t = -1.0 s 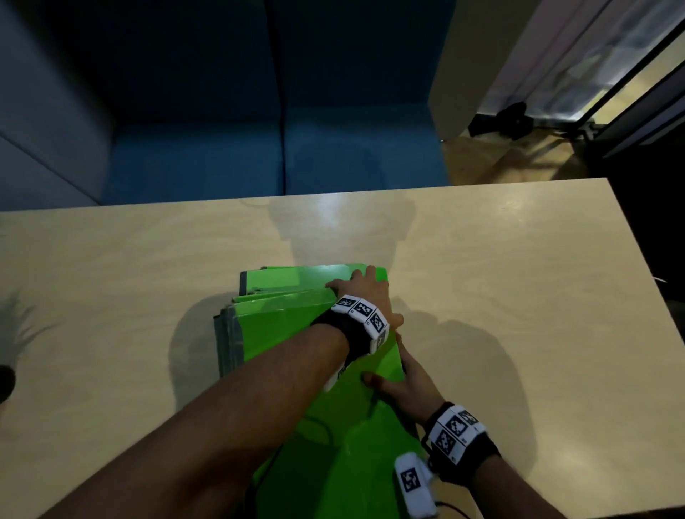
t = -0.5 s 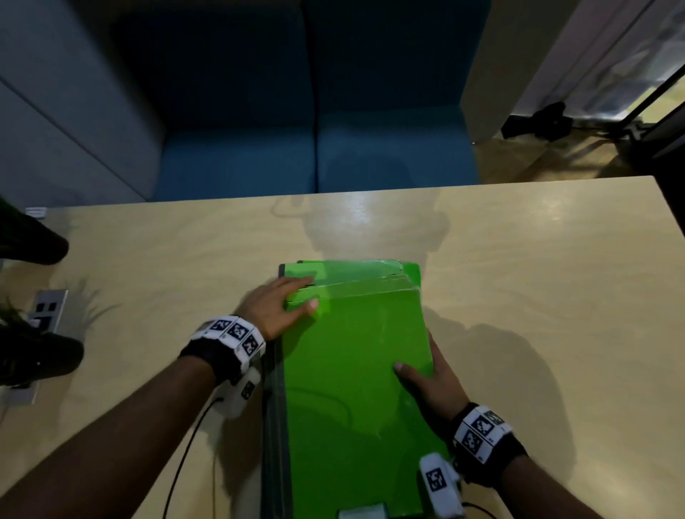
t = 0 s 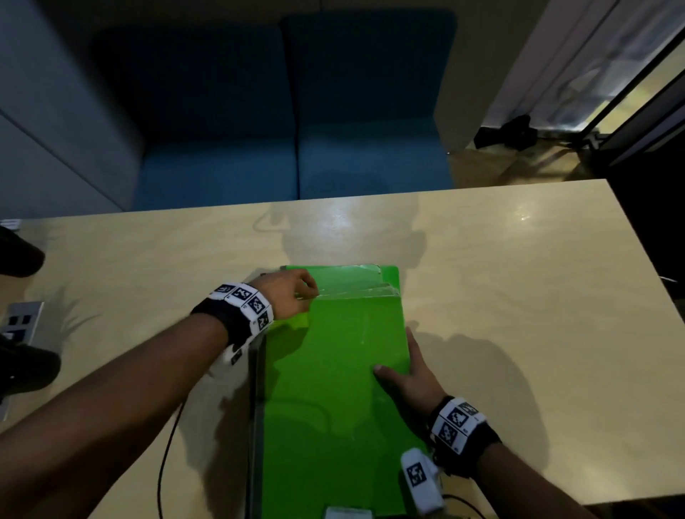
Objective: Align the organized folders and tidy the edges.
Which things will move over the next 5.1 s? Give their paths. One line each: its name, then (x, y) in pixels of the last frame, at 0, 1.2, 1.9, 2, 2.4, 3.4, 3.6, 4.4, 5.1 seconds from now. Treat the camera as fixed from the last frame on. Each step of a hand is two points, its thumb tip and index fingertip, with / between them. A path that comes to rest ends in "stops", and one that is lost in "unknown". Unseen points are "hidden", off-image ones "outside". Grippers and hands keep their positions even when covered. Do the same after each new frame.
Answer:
stack of green folders: (334, 394) (339, 386) (338, 394) (338, 393) (334, 379) (359, 308) (358, 296) (349, 284) (350, 283)
left hand: (314, 300)/(320, 293) (409, 304)/(405, 298) (304, 274)/(293, 289) (284, 265)/(284, 284) (262, 279)/(265, 288) (229, 328)/(265, 247) (283, 340)/(240, 239) (278, 316)/(246, 237) (223, 301)/(258, 271)
right hand: (369, 369)/(400, 325) (375, 368)/(401, 326) (377, 370)/(390, 339) (375, 366)/(392, 338) (371, 364)/(382, 337) (438, 356)/(436, 268) (541, 253)/(486, 199) (485, 222)/(444, 211) (438, 278)/(430, 255)

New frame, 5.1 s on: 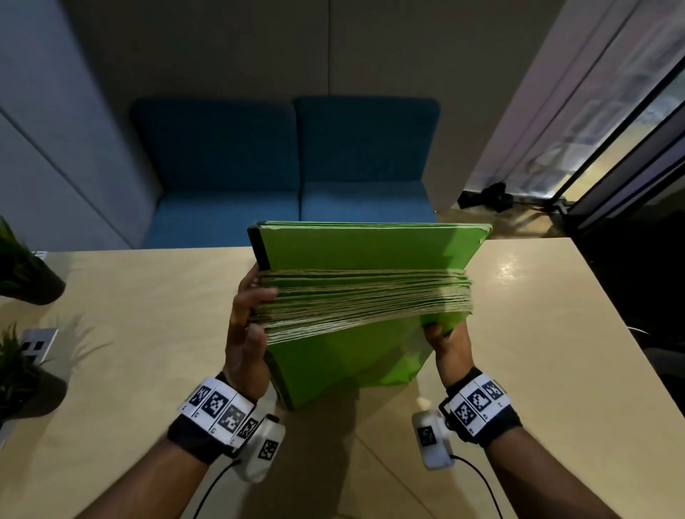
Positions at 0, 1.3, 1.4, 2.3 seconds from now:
stack of green folders: (362, 308) (203, 408) (174, 430) (138, 450)
left hand: (266, 313)/(291, 293) (127, 380)/(130, 391) (99, 403)/(98, 423) (87, 399)/(75, 430)
right hand: (433, 306)/(425, 292) (240, 371)/(267, 369) (212, 386)/(246, 388) (173, 415)/(216, 410)

